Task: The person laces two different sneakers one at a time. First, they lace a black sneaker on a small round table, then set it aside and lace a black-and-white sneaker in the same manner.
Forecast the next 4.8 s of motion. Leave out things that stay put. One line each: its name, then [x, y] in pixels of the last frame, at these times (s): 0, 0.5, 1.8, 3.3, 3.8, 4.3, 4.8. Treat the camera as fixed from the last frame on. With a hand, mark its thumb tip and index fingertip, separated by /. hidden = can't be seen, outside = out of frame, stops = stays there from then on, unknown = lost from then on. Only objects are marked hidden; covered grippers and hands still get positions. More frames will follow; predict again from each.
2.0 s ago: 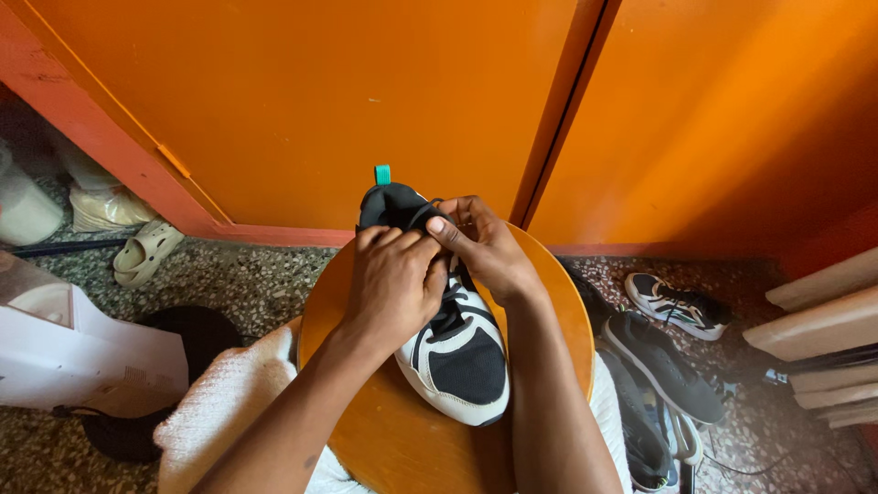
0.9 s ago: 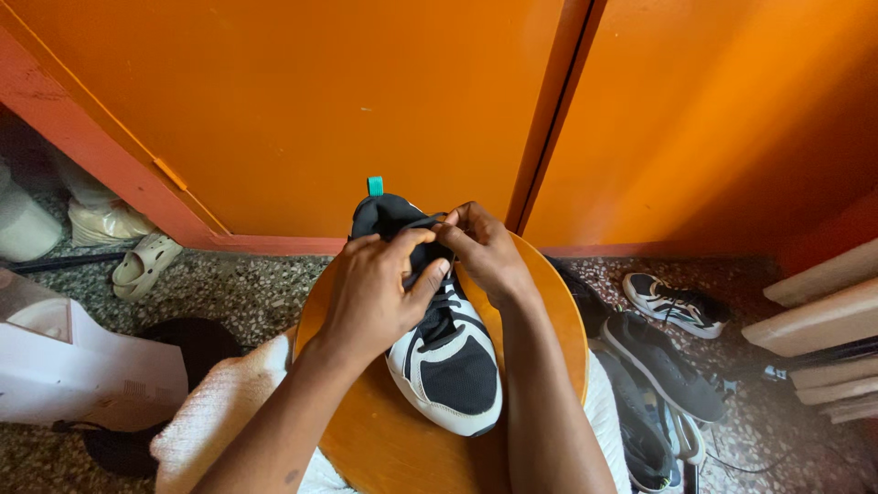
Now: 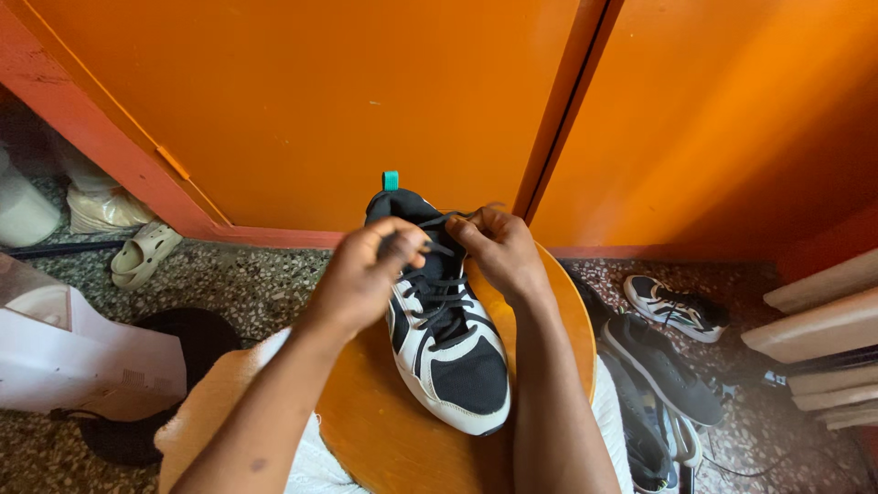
black shoelace: [436, 285] [415, 258] [420, 261] [418, 274] [411, 269] [436, 280] [436, 279]
left hand: [411, 229]/[418, 240] [341, 201]/[335, 187] [346, 206]/[362, 210] [388, 241]/[386, 222] [396, 250]/[393, 221] [421, 257]/[395, 240] [418, 255]/[402, 243]

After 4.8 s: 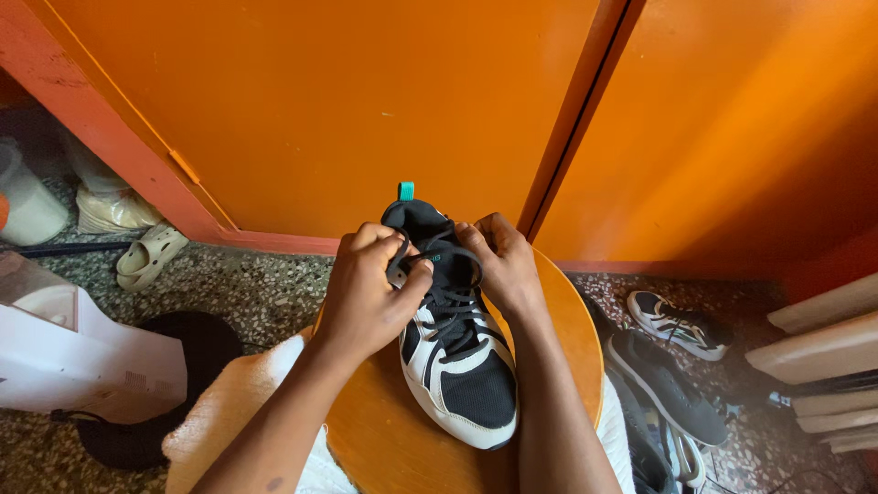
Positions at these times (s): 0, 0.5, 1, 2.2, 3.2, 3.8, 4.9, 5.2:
black shoelace: [442, 288] [428, 275] [396, 261] [447, 283] [435, 303] stops
left hand: [425, 265]/[409, 252] [412, 260]/[413, 260] [338, 225]/[351, 236] [426, 272]/[411, 235] [413, 262]/[395, 235] [407, 264]/[401, 242] stops
right hand: [462, 225]/[470, 240] [460, 224]/[468, 241] [456, 224]/[466, 240] [493, 206]/[487, 234] [444, 259]/[435, 285] [431, 296]/[426, 292] [443, 303]/[444, 296] [450, 299]/[445, 290]

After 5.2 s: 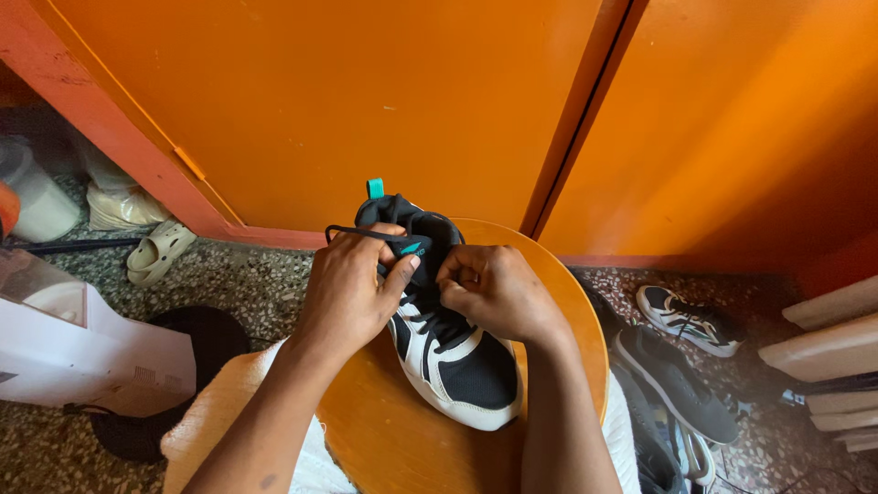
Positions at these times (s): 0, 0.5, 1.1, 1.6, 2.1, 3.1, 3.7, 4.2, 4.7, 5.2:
black shoelace: [434, 299] [448, 280] [437, 294] [443, 289] [465, 269] [441, 296] [481, 265] [443, 301] [453, 284] [457, 292]
right hand: [452, 295]/[447, 286] [496, 244]/[492, 247] [429, 286]/[432, 259] [446, 261]/[458, 253] [528, 199]/[535, 203] [428, 279]/[442, 266] [621, 202]/[606, 210] [446, 251]/[463, 221] [478, 228]/[499, 238] [500, 211]/[523, 209]

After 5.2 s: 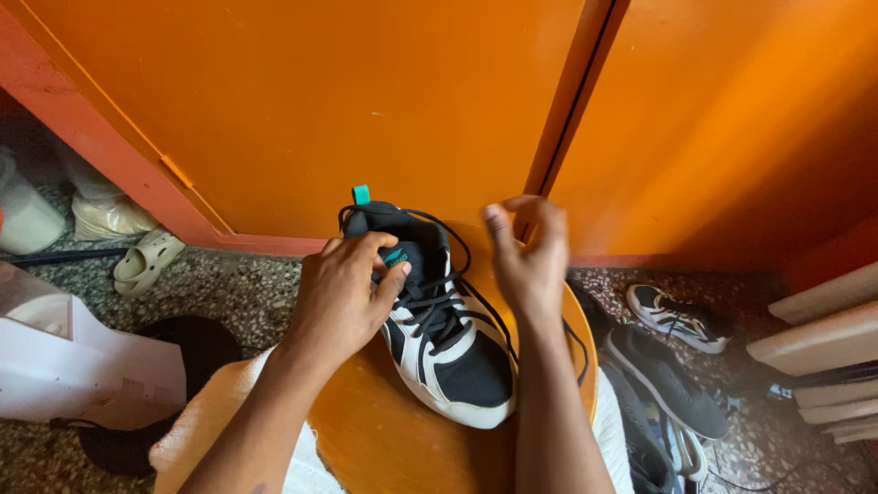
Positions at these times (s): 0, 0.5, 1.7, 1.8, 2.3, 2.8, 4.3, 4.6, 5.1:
black-and-white sneaker with teal heel tab: [431, 316] [434, 316] [437, 315] [438, 315] [437, 317] [443, 314] [455, 305] stops
black shoelace: [450, 294] [450, 294] [435, 307] [436, 307] [438, 311] [442, 304] [449, 291] [451, 296] [446, 281]
left hand: [408, 268]/[393, 246] [409, 268]/[394, 245] [417, 297]/[404, 293] [416, 297]/[404, 295] [430, 309]/[407, 303] [431, 296]/[405, 291] [414, 257]/[406, 266] [438, 287]/[419, 259] [399, 252]/[395, 247]
right hand: [490, 213]/[513, 211] [463, 226]/[483, 224] [443, 247]/[461, 238] [442, 247]/[461, 238] [441, 246]/[459, 238] [457, 243]/[465, 235] [488, 236]/[495, 219] [485, 236]/[492, 220] [491, 233]/[501, 219]

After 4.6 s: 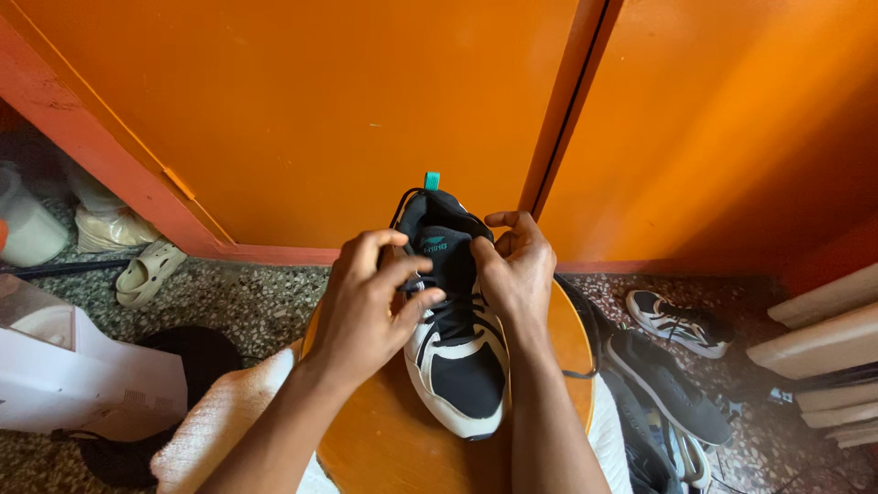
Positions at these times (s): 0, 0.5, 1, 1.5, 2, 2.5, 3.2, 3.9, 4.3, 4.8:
black-and-white sneaker with teal heel tab: [451, 313] [450, 309] [426, 302] [428, 301] [436, 299] [437, 300] [440, 300] [437, 303] stops
black shoelace: [450, 302] [445, 287] [423, 292] [421, 291] [397, 265] [431, 289] [384, 262] [422, 288] stops
left hand: [438, 293]/[418, 265] [399, 258]/[395, 254] [394, 260]/[385, 235] [397, 263]/[401, 253] [303, 220]/[290, 205] [406, 272]/[423, 259] [252, 212]/[249, 202] [337, 241]/[298, 217] [384, 249]/[362, 241] [420, 271]/[395, 273]
right hand: [485, 242]/[491, 226] [490, 239]/[500, 225] [471, 246]/[479, 226] [474, 245]/[482, 226] [481, 242]/[487, 220] [480, 241]/[487, 219] [482, 240]/[488, 219] [488, 235]/[485, 226] [426, 277]/[430, 250] [429, 285]/[436, 227]

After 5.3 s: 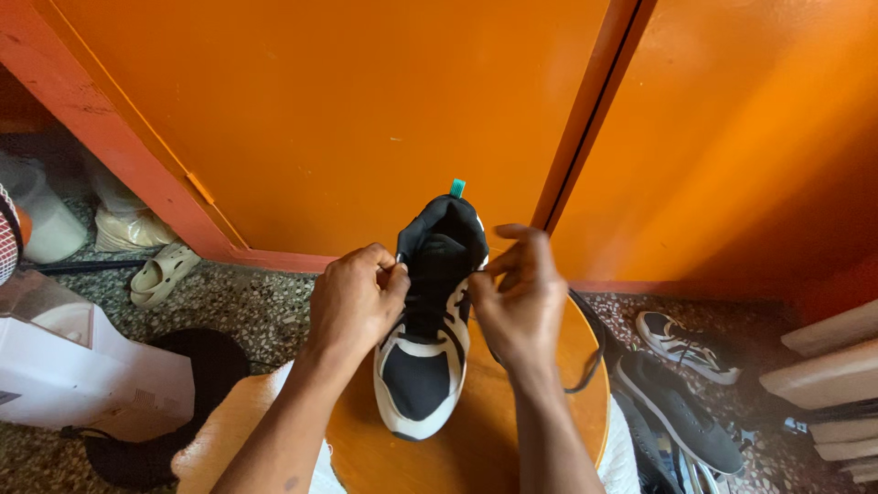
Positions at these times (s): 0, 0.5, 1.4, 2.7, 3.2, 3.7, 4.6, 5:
black shoelace: [431, 302] [435, 303] [468, 283] [484, 327] [458, 328] [419, 290] [447, 306] [412, 277]
left hand: [406, 268]/[394, 274] [418, 271]/[404, 279] [408, 271]/[395, 280] [407, 274]/[391, 278] [434, 310]/[430, 307] [370, 258]/[376, 265] [428, 300]/[437, 291] [320, 240]/[322, 226]
right hand: [480, 273]/[495, 233] [464, 280]/[459, 250] [531, 254]/[549, 226] [565, 237]/[585, 226] [446, 267]/[487, 250] [472, 284]/[486, 258] [464, 269]/[477, 244] [490, 267]/[500, 244]

